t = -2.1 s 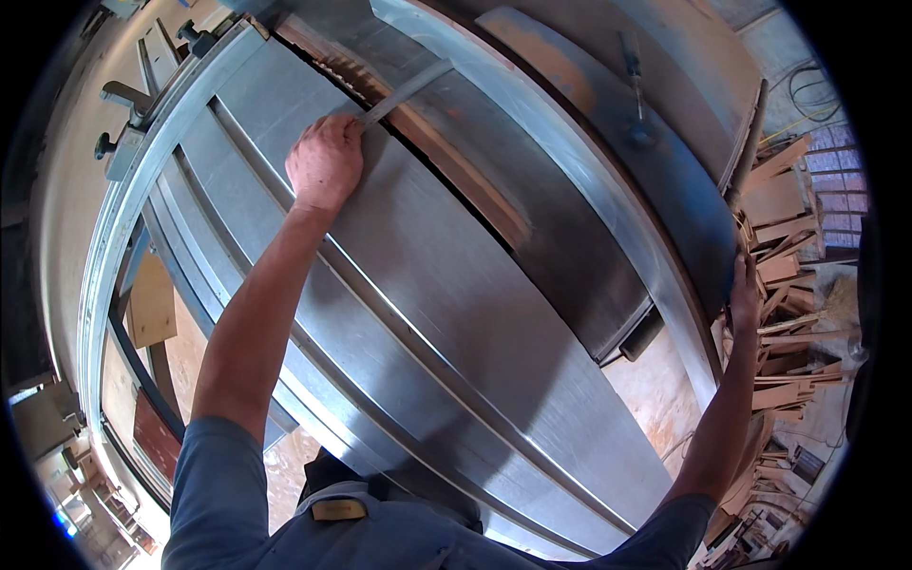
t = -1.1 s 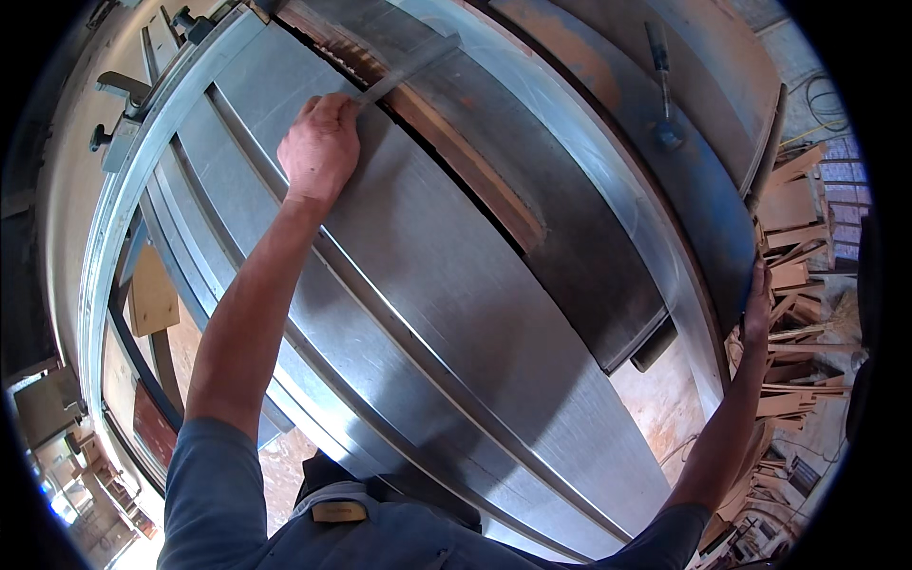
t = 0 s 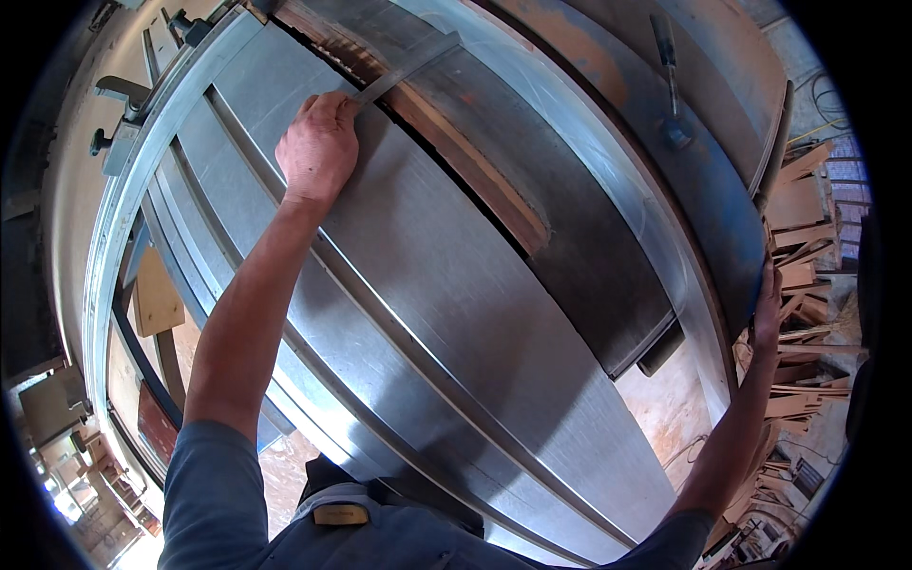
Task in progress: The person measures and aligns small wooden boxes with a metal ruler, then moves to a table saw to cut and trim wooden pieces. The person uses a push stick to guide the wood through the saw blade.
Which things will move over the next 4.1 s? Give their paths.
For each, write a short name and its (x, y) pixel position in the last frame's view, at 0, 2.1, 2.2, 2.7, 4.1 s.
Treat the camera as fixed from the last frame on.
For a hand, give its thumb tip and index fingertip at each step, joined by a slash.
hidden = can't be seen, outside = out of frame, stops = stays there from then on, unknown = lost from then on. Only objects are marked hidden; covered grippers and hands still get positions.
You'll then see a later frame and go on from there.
metal ruler: (403, 68) (581, 19) (586, 14) outside (333, 102)
aluminium rip fence with blue base: (651, 207) (641, 237) (642, 242) (642, 247) (632, 236)
left hand: (349, 103)/(345, 102) outside/(495, 1) (519, 8)/(505, 6) outside (272, 152)/(282, 154)
right hand: (771, 263)/(770, 258) (767, 260)/(762, 258) (767, 262)/(762, 258) (764, 270)/(761, 265) (714, 323)/(712, 313)

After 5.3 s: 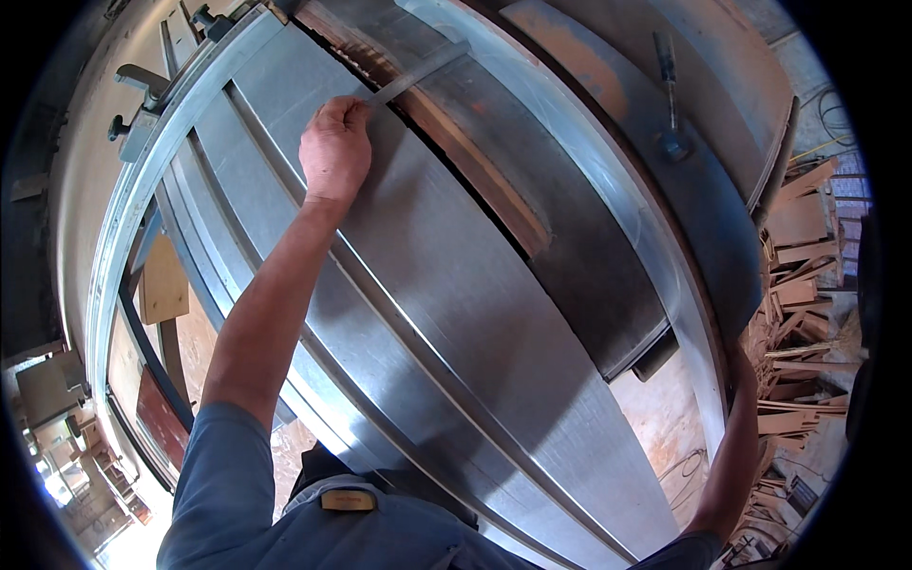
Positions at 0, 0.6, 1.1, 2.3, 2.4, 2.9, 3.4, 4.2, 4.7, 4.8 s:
metal ruler: (415, 74) (416, 77) (418, 79) (413, 79) (417, 76) (380, 72) (388, 67) (416, 74) stops
aluminium rip fence with blue base: (648, 221) (646, 223) (646, 223) (646, 223) (650, 227) (681, 276) (636, 262) (650, 226) stops
left hand: (363, 108)/(358, 106) (363, 108)/(361, 108) (366, 107)/(362, 107) (362, 108)/(360, 109) (362, 106)/(360, 108) (334, 104)/(327, 101) (340, 98)/(333, 94) (362, 106)/(358, 108) stops
right hand: (726, 336)/(722, 329) (725, 339)/(720, 335) (769, 315)/(764, 313) (513, 236)/(552, 245) (523, 228)/(561, 236) (743, 313)/(745, 311) (734, 302)/(729, 328) (547, 304)/(589, 313) (551, 299)/(595, 305) (552, 297)/(599, 305)

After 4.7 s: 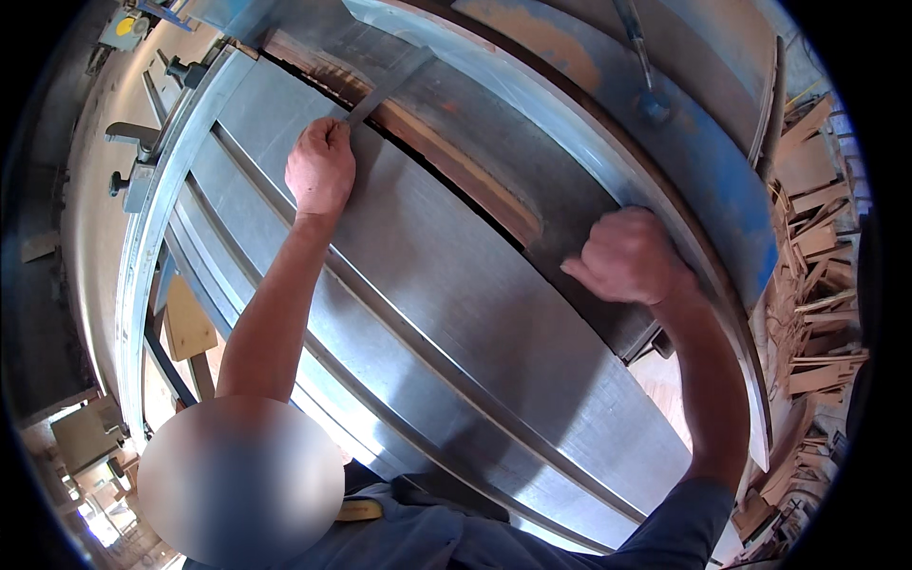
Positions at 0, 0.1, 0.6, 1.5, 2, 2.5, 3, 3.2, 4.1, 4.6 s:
metal ruler: (386, 85) (384, 86) (386, 87) (356, 90) (356, 86) (362, 87) (359, 85) (356, 86) (385, 88) (384, 87)
aluminium rip fence with blue base: (644, 194) (642, 192) (648, 208) (648, 208) (633, 229) (651, 236) (665, 246) (673, 246) (649, 189) (646, 192)
left hand: (340, 127)/(337, 129) (339, 127)/(336, 130) (340, 126)/(336, 128) (316, 127)/(310, 125) (316, 124)/(311, 121) (318, 123)/(312, 122) (319, 121)/(310, 119) (320, 123)/(312, 120) (341, 128)/(336, 129) (340, 128)/(335, 129)
right hand: (552, 286)/(597, 286) (552, 284)/(600, 285) (546, 291)/(587, 294) (715, 285)/(729, 284) (756, 251)/(756, 267) (777, 270)/(769, 276) (582, 338)/(612, 335) (542, 405)/(572, 389) (745, 308)/(743, 286) (744, 306)/(743, 286)

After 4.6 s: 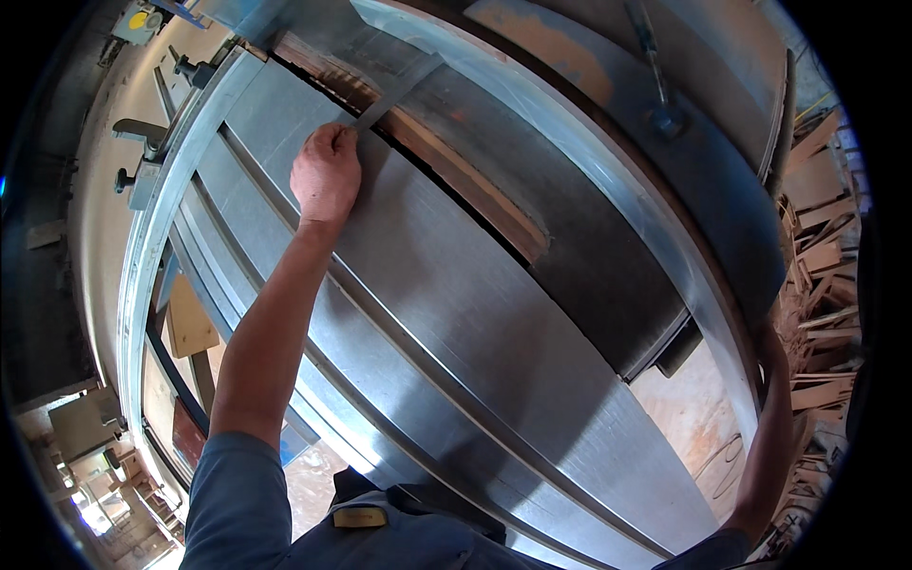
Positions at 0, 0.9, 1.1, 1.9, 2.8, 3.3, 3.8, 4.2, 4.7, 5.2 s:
metal ruler: (395, 91) (394, 90) (397, 91) (392, 96) (359, 87) (371, 75) hidden hidden hidden (487, 459)
aluminium rip fence with blue base: (657, 207) (658, 207) (662, 207) (651, 217) (626, 241) (694, 252) stops
left hand: (348, 131)/(344, 132) (349, 131)/(345, 133) (349, 129)/(346, 131) (343, 131)/(340, 135) (317, 123)/(312, 120) (337, 106)/(330, 99) (338, 143)/(333, 129) (369, 372)/(369, 349) (458, 456)/(450, 435) (460, 485)/(453, 469)
right hand: (750, 325)/(750, 305) (753, 318)/(750, 306) (763, 319)/(757, 323) (602, 347)/(637, 349) (723, 319)/(724, 307) (662, 443)/(672, 434) (487, 547)/(502, 540) (541, 554)/(557, 547) outside outside/(645, 569)

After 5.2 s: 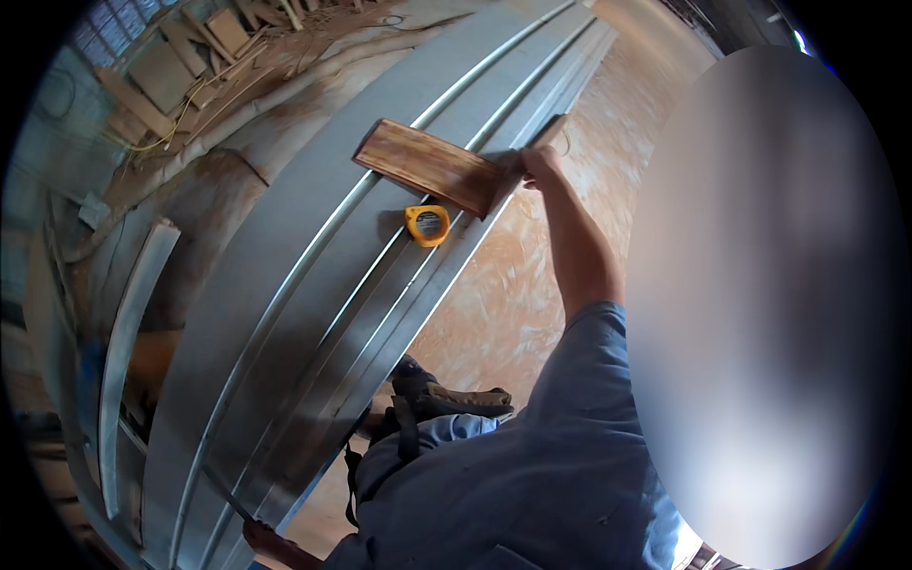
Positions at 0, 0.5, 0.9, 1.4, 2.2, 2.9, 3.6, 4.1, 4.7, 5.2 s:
metal ruler: (227, 493) (211, 479) (194, 438) (189, 441) (198, 443) (200, 443) (192, 442) (197, 519) outside outside
wooden push stick: (539, 144) (564, 91) (183, 214) (29, 292) (66, 290) (84, 285) (38, 301) (217, 455) (260, 508) (276, 542)
left hand: (245, 511)/(247, 509) (226, 505)/(231, 501) (202, 475)/(202, 470) (197, 472)/(194, 472) (200, 478)/(199, 478) (202, 479)/(199, 478) (203, 467)/(198, 467) (219, 530)/(223, 524) outside outside
right hand: (527, 155)/(528, 162) (565, 73)/(561, 85) (157, 200)/(163, 198) (14, 313)/(23, 300) (41, 284)/(50, 293) (59, 273)/(67, 278) unknown

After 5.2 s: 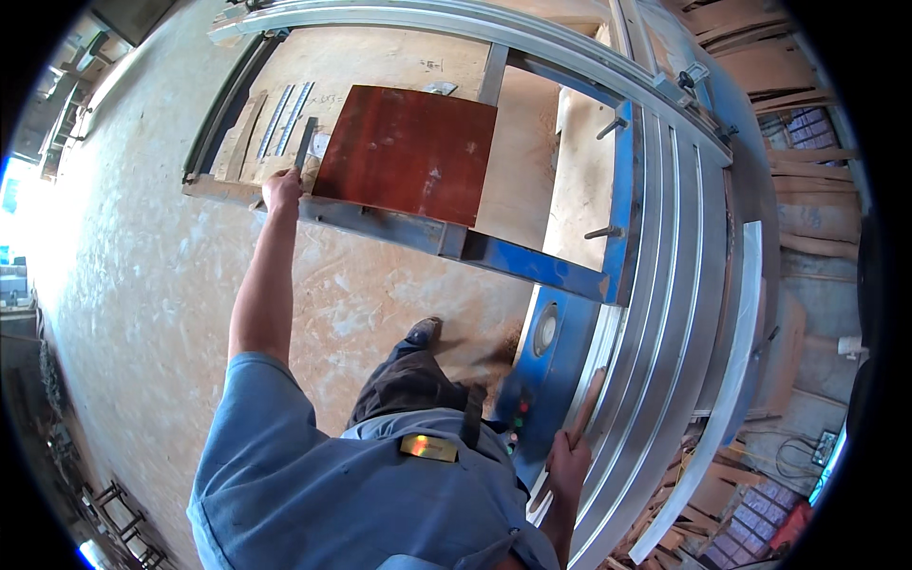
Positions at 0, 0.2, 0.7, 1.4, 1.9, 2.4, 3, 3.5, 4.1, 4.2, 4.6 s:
wooden push stick: (573, 435) (562, 426) (548, 412) (505, 264) (463, 219) (565, 292) (608, 508) (633, 479) (640, 458) (638, 454) (632, 456)
glossy red-brown board: (408, 152) (408, 152) (412, 151) (412, 151) (411, 152) (497, 211) (696, 327) (705, 322) stops
left hand: (297, 164)/(299, 173) (291, 161)/(282, 163) (333, 174)/(320, 175) (328, 178)/(320, 173) (321, 178)/(318, 179) (372, 223)/(383, 206) (658, 324)/(663, 320) (679, 330)/(673, 333) (665, 357)/(680, 337) (664, 358)/(678, 339) (665, 359)/(677, 344)
right hand: (561, 433)/(558, 440) (551, 425)/(549, 432) (536, 410)/(534, 417) (500, 272)/(505, 258) (463, 228)/(468, 228) (556, 302)/(545, 317) (620, 496)/(617, 489) (610, 493)/(608, 489) (627, 476)/(627, 470) (623, 474)/(624, 469) (612, 475)/(615, 474)

